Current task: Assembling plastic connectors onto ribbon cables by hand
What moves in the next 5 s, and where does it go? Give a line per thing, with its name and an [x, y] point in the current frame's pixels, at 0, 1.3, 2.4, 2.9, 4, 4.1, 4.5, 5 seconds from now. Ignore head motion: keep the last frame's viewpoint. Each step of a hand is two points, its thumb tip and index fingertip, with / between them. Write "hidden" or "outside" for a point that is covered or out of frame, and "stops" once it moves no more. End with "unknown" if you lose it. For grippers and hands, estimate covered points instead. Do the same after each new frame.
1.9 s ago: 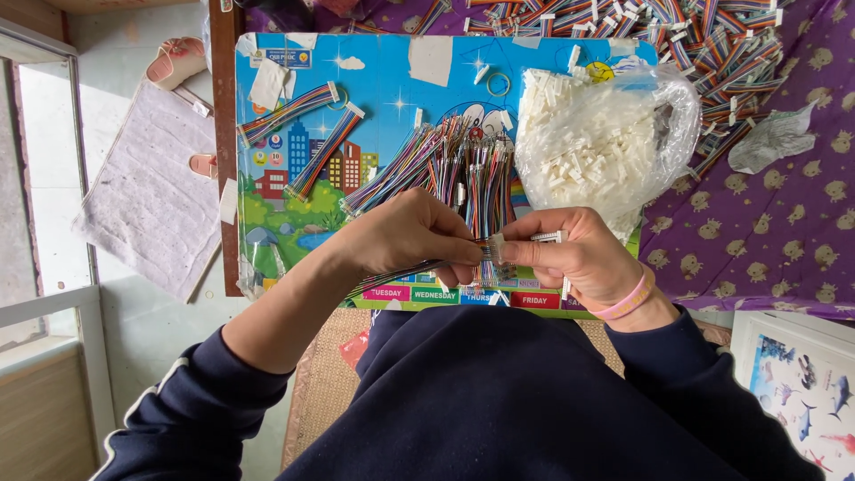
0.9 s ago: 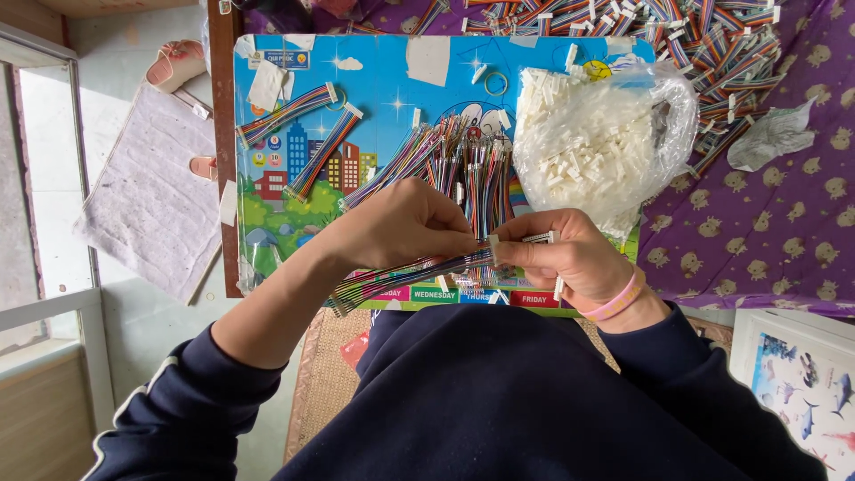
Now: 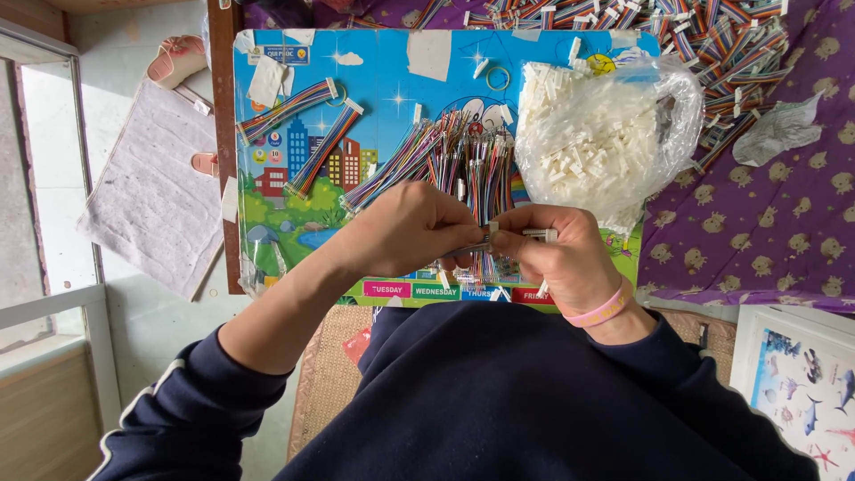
rainbow ribbon cable: [452, 254] [461, 218] [318, 112] stops
rainbow ribbon cable: hidden hidden [442, 182] [465, 144] [461, 256] stops
white plastic connector: [493, 232] [480, 214] [363, 86] stops
handful of white connectors: [542, 237] [530, 228] hidden [513, 258] hidden hidden hidden [538, 228]
left hand: [475, 231]/[474, 261] [471, 224]/[458, 245] [437, 195]/[434, 199] [469, 207]/[468, 217] [516, 215]/[499, 237] [507, 217]/[495, 233] [508, 220]/[499, 238] [510, 210]/[509, 235]
right hand: [493, 237]/[493, 228] [481, 219]/[480, 210] [435, 231]/[433, 245] [488, 218]/[477, 249] [505, 174]/[497, 194] [493, 174]/[491, 193] [498, 176]/[491, 193] [499, 166]/[515, 212]

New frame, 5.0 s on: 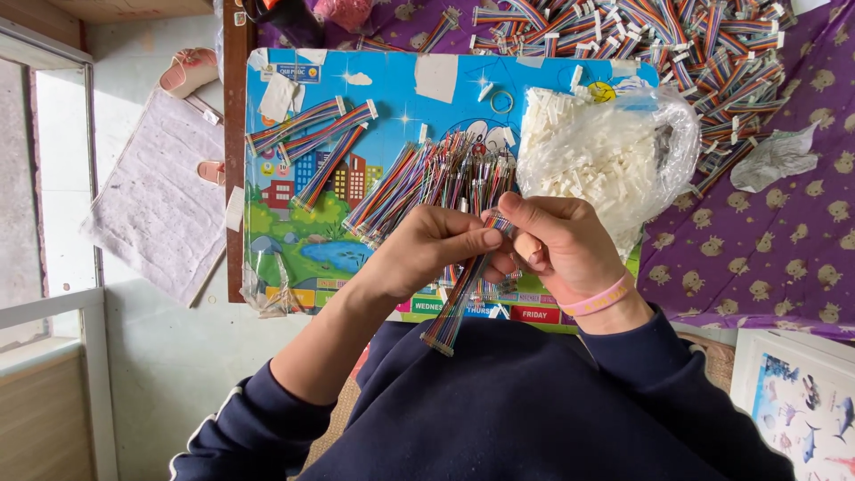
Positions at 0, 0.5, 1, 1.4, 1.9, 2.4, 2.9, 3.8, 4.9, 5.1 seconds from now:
rainbow ribbon cable: [462, 283] [441, 258] [440, 293] [419, 288] [413, 284] [413, 283] [411, 284] [414, 288] [434, 191] [326, 130]
white plastic connector: hidden hidden hidden [497, 254] [501, 251] [502, 255] [498, 258] [491, 259] [461, 181] [371, 113]
handful of white connectors: [537, 253] [531, 237] [541, 271] [553, 275] [554, 275] hidden hidden [538, 259] hidden hidden
left hand: [511, 234]/[509, 258] [482, 208]/[485, 223] [500, 271]/[500, 279] [485, 277]/[483, 284] [484, 276]/[483, 283] [485, 280]/[482, 287] [479, 284]/[479, 288] [484, 277]/[480, 287] [449, 190]/[445, 205] [384, 134]/[381, 109]
right hand: [501, 191]/[515, 236] [524, 215]/[501, 193] [501, 244]/[477, 228] [513, 259]/[492, 246] [517, 260]/[498, 246] [508, 259]/[493, 249] [504, 265]/[491, 252] [492, 265]/[488, 259] [490, 212]/[481, 210] [510, 198]/[496, 198]

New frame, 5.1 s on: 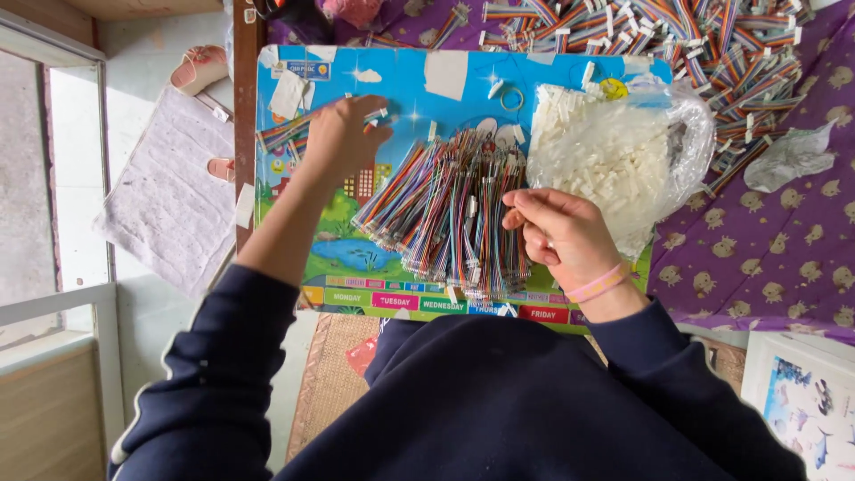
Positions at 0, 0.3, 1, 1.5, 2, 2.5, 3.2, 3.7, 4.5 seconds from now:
rainbow ribbon cable: hidden hidden [489, 159] [468, 180] [449, 205] [465, 273] [449, 272] [436, 263] [436, 289]
left hand: [392, 135]/[389, 110] [394, 196]/[379, 196] [472, 237]/[474, 234] [480, 215]/[482, 251] [432, 121]/[451, 127] [510, 230]/[506, 253] [496, 224]/[496, 237] [479, 217]/[483, 229] [499, 275]/[501, 279]
right hand: [518, 200]/[503, 199] [508, 208]/[494, 207] [476, 248]/[479, 259] [477, 257]/[490, 273] [465, 283]/[484, 312] [505, 197]/[509, 216] [505, 194]/[506, 228] [525, 232]/[497, 205] [504, 258]/[484, 247]

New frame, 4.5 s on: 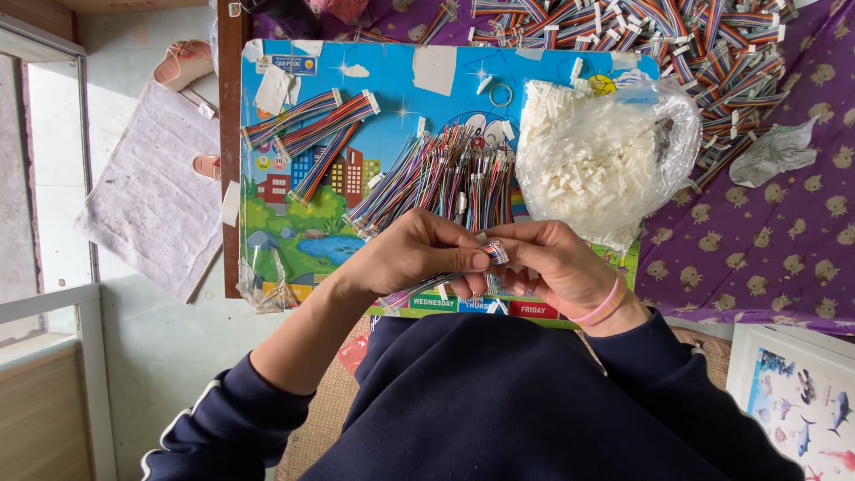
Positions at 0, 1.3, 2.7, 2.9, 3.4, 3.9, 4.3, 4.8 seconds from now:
rainbow ribbon cable: [427, 282] [407, 272] [405, 276] [405, 278] [408, 283] [408, 289] [473, 257] [421, 274]
handful of white connectors: hidden [546, 273] hidden [525, 247] [522, 252] [532, 252] stops
left hand: [491, 267]/[492, 272] [479, 273]/[476, 277] [479, 271]/[476, 277] [474, 269]/[471, 278] [477, 274]/[475, 283] [477, 270]/[473, 283] [475, 267]/[470, 285] [472, 255]/[475, 279]
right hand: [496, 250]/[476, 240] [503, 264]/[484, 240] [501, 265]/[485, 243] [500, 261]/[486, 241] [498, 264]/[486, 256] stops

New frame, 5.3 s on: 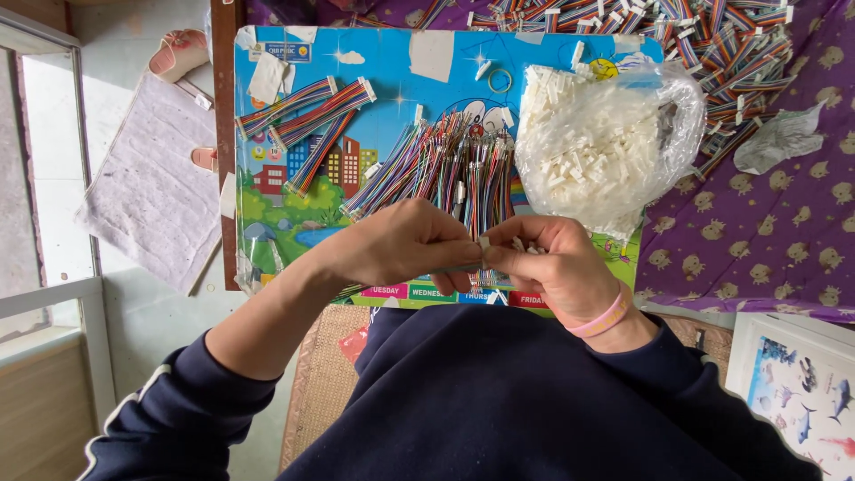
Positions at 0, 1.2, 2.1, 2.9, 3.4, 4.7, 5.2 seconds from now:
rainbow ribbon cable: [401, 277] [478, 235] [422, 262] [419, 276] [476, 241] [290, 131] [332, 130]
white plastic connector: [484, 247] [491, 228] [495, 239] [494, 245] [494, 234] hidden [377, 101]
handful of white connectors: [529, 247] [528, 238] [539, 241] [537, 242] [535, 239] [522, 230] [495, 224]
left hand: [474, 252]/[475, 281] [473, 225]/[459, 239] [471, 235]/[466, 244] [470, 239]/[466, 253] [465, 234]/[459, 253] [334, 123]/[333, 121] [368, 175]/[357, 174]
right hand: [485, 254]/[484, 245] [490, 239]/[488, 230] [498, 246]/[494, 237] [496, 254]/[492, 243] [490, 241]/[492, 232] [507, 180]/[489, 190] [480, 170]/[462, 178]

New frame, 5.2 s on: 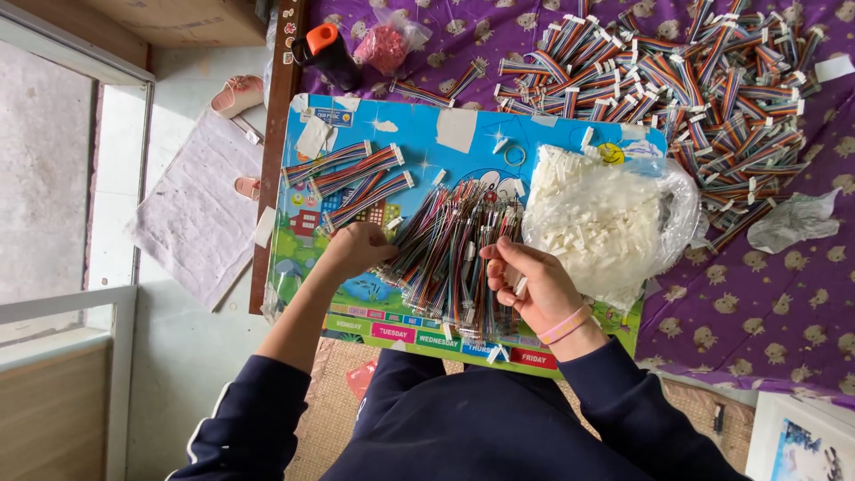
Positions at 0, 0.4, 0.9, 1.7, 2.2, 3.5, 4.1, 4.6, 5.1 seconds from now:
rainbow ribbon cable: [417, 224] [455, 256] [449, 229] [465, 226] [457, 292] [447, 309] [439, 324] [435, 327] [423, 319]
handful of white connectors: [518, 283] [508, 299] [495, 318] hidden hidden [535, 293] hidden hidden [543, 313]
left hand: [398, 250]/[386, 250] [454, 256]/[442, 235] [465, 262]/[460, 275] [478, 232]/[489, 246] [490, 245]/[490, 260] [487, 266]/[491, 278] [487, 302]/[493, 310] [492, 313]/[497, 319] [480, 309]/[483, 315]
right hand: [498, 240]/[483, 248] [447, 291]/[447, 311] [482, 283]/[465, 301] [491, 294]/[505, 322] [513, 235]/[520, 278] [504, 238]/[476, 238] [503, 299]/[492, 285] [504, 298]/[488, 284] [508, 298]/[498, 285]

